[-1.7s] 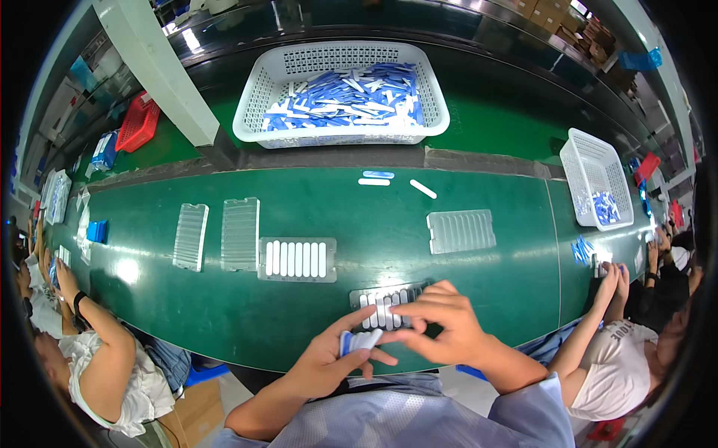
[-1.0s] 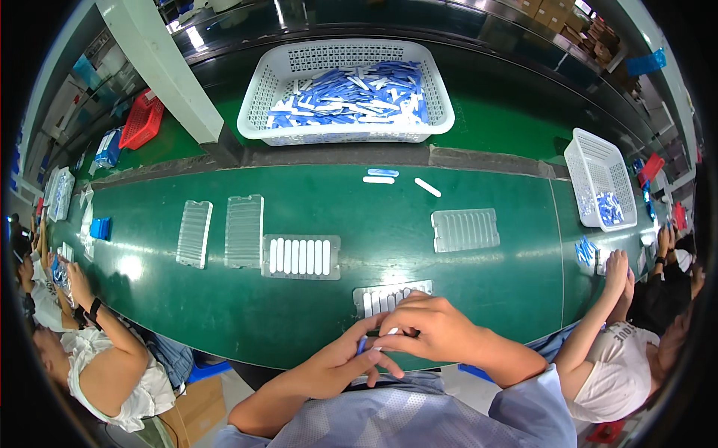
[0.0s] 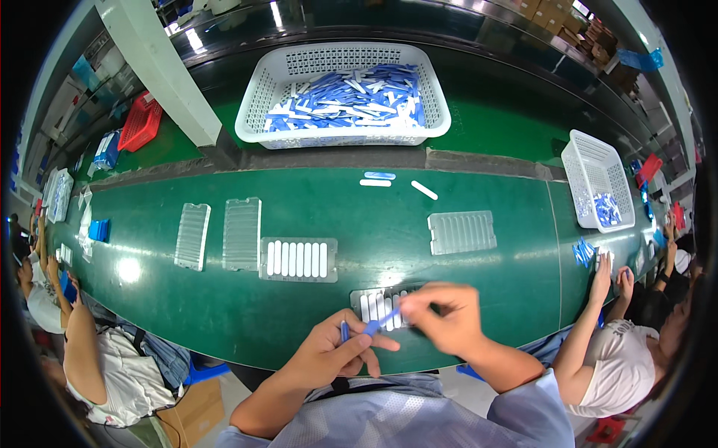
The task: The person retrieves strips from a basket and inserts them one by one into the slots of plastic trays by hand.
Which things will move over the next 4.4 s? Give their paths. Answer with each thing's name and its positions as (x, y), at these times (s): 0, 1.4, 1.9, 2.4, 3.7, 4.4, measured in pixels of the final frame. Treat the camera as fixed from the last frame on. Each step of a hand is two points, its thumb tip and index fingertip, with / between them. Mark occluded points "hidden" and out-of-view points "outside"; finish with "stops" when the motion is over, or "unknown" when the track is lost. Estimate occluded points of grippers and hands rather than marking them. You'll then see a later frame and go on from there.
bunch of blue and white strips: (353, 332) (358, 336) (358, 333) (360, 332) (366, 343) (386, 334)
left hand: (368, 339)/(368, 334) (371, 338)/(391, 326) (374, 333)/(387, 331) (374, 335)/(385, 330) (378, 351)/(381, 336) (391, 340)/(394, 313)
right hand: (409, 306)/(404, 301) (410, 304)/(408, 302) (445, 280)/(440, 268) (435, 327)/(426, 312) (447, 305)/(451, 306) (447, 309)/(450, 308)

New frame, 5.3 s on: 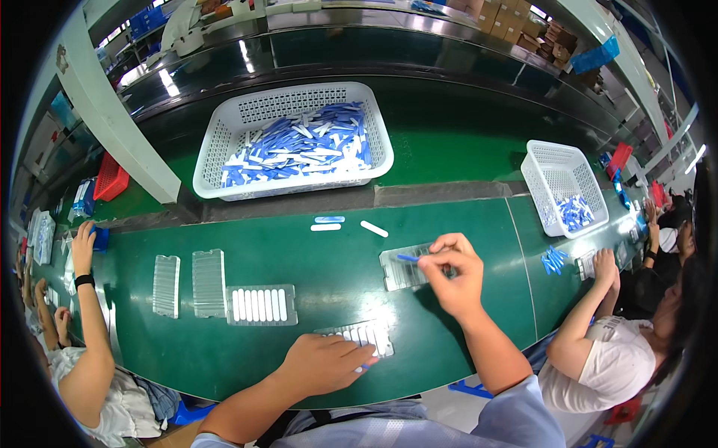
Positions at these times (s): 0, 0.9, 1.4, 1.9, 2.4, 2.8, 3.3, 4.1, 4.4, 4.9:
bunch of blue and white strips: (366, 365) (346, 344) (339, 330) (339, 329) (340, 328) (344, 329) (346, 335) (347, 335) (337, 335) (335, 328)
left hand: (370, 361)/(371, 347) (364, 349)/(384, 336) (352, 334)/(369, 323) (352, 332)/(369, 322) (353, 333)/(370, 322) (356, 336)/(374, 325) (359, 339)/(378, 331) (363, 340)/(379, 330) (358, 343)/(374, 322) (344, 337)/(367, 310)
right hand: (422, 265)/(423, 263) (383, 317)/(381, 310) (412, 291)/(412, 279) (416, 299)/(413, 279) (413, 290)/(411, 273) (405, 294)/(402, 276) (436, 264)/(434, 263) (387, 308)/(385, 294) (424, 270)/(428, 268) (427, 281)/(425, 273)

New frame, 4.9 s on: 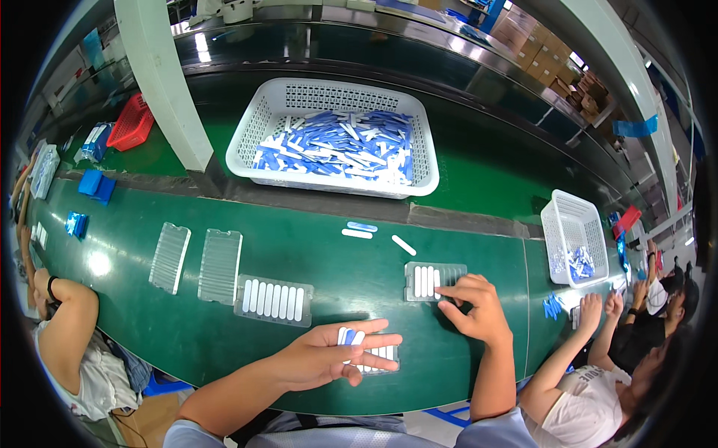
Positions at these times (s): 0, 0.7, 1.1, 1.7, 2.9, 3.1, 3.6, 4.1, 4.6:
bunch of blue and white strips: (350, 337) (357, 344) (354, 339) (348, 340) (362, 365) (359, 358) (365, 361) (368, 371) (360, 354)
left hand: (362, 348)/(383, 324) (374, 349)/(390, 331) (369, 342)/(386, 334) (366, 350)/(387, 337) (375, 370)/(402, 359) (372, 363)/(397, 354) (379, 372)/(402, 348) (382, 382)/(409, 358) (375, 363)/(398, 340)
right hand: (442, 305)/(442, 297) (412, 329)/(418, 323) (395, 350)/(392, 340) (465, 291)/(467, 288) (459, 290)/(462, 284) (452, 293)/(454, 286) (426, 317)/(429, 307) (439, 313)/(439, 310) (417, 335)/(415, 331)

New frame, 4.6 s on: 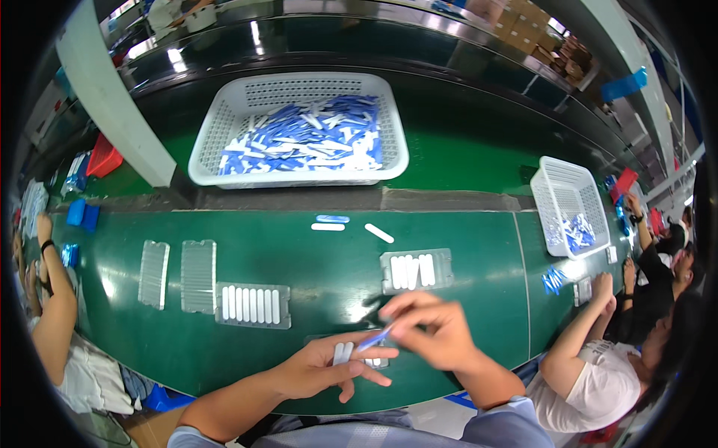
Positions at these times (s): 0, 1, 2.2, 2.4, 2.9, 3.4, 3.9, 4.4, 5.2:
clear slotted plastic tray: (350, 351) (350, 351) (350, 351) (350, 351) (350, 351) (350, 351) (350, 351) (351, 357) (164, 349)
clear slotted plastic tray: (416, 271) (416, 271) (416, 271) (416, 271) (416, 271) (418, 267) (416, 278) (378, 300) (213, 368)
bunch of blue and white strips: (343, 353) (344, 353) (362, 342) (347, 339) (327, 341) (372, 323) (411, 306) (345, 350) (151, 336)
left hand: (359, 362)/(383, 335) (358, 356)/(383, 349) (354, 352)/(375, 341) (340, 346)/(363, 337) (344, 349)/(341, 346) (403, 301)/(408, 276) (411, 317)/(408, 291) (342, 376)/(329, 344) (167, 367)/(154, 328)
right hand: (401, 329)/(398, 326) (377, 347)/(372, 334) (380, 338)/(379, 330) (417, 300)/(417, 298) (448, 248)/(446, 244) (438, 266)/(432, 234) (436, 279)/(431, 240) (413, 311)/(404, 266) (251, 384)/(243, 345)

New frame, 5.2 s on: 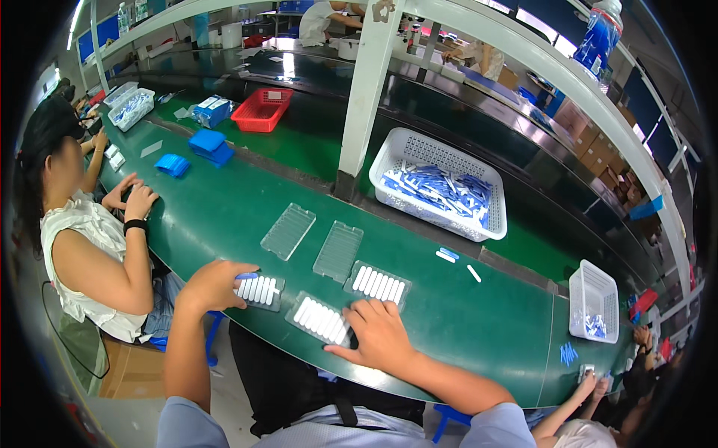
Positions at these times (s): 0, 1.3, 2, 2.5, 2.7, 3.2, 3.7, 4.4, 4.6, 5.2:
clear slotted plastic tray: (257, 291) (254, 286) (226, 235) (217, 236) stops
clear slotted plastic tray: (322, 320) (261, 264) stops
clear tray filled with strips: (378, 286) (374, 341) (303, 288) (314, 295) stops
empty clear plastic tray: (338, 251) (338, 251) (338, 251) (404, 266) (433, 285) (443, 286) stops
empty clear plastic tray: (288, 231) (288, 231) (288, 231) (302, 236) (343, 243) (401, 263) stops
bunch of blue and white strips: (247, 276) (241, 308) (219, 227) (299, 232) (333, 225) hidden hidden hidden hidden hidden
left hand: (245, 308)/(254, 270) (257, 299)/(245, 288) (231, 225)/(228, 219) (282, 245)/(316, 223) (326, 251)/(342, 220) (387, 271)/(392, 245) (530, 421)/(563, 395) outside outside/(489, 427) (564, 447)/(571, 438)
right hand: (338, 349)/(351, 314) (376, 364)/(373, 345) (304, 290)/(307, 271) (396, 298)/(398, 291) (432, 305)/(439, 274) (451, 305)/(458, 275) unknown

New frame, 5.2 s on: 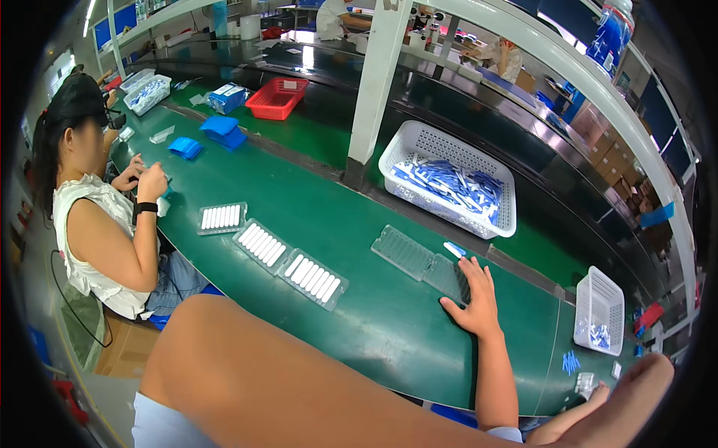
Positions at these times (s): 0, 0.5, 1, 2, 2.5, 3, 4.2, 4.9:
empty clear plastic tray: (448, 279) (448, 279) (448, 279) (444, 320) (472, 340) stops
empty clear plastic tray: (403, 252) (403, 252) (403, 252) (403, 300) (410, 314) stops
bunch of blue and white strips: hidden hidden (408, 271) (397, 271) (402, 274) (408, 278) (402, 251) (451, 285)
left hand: outside (508, 382)/(530, 355) (407, 280)/(416, 276) (390, 277)/(390, 278) (410, 286)/(420, 281) (406, 279)/(411, 290) (402, 253)/(410, 255) (411, 282)/(421, 284)
right hand: (446, 301)/(463, 264) (449, 303)/(466, 265) (441, 301)/(461, 265) (437, 339)/(449, 309) (415, 340)/(430, 313) (417, 288)/(421, 280) (392, 330)/(398, 327) (463, 291)/(462, 294)

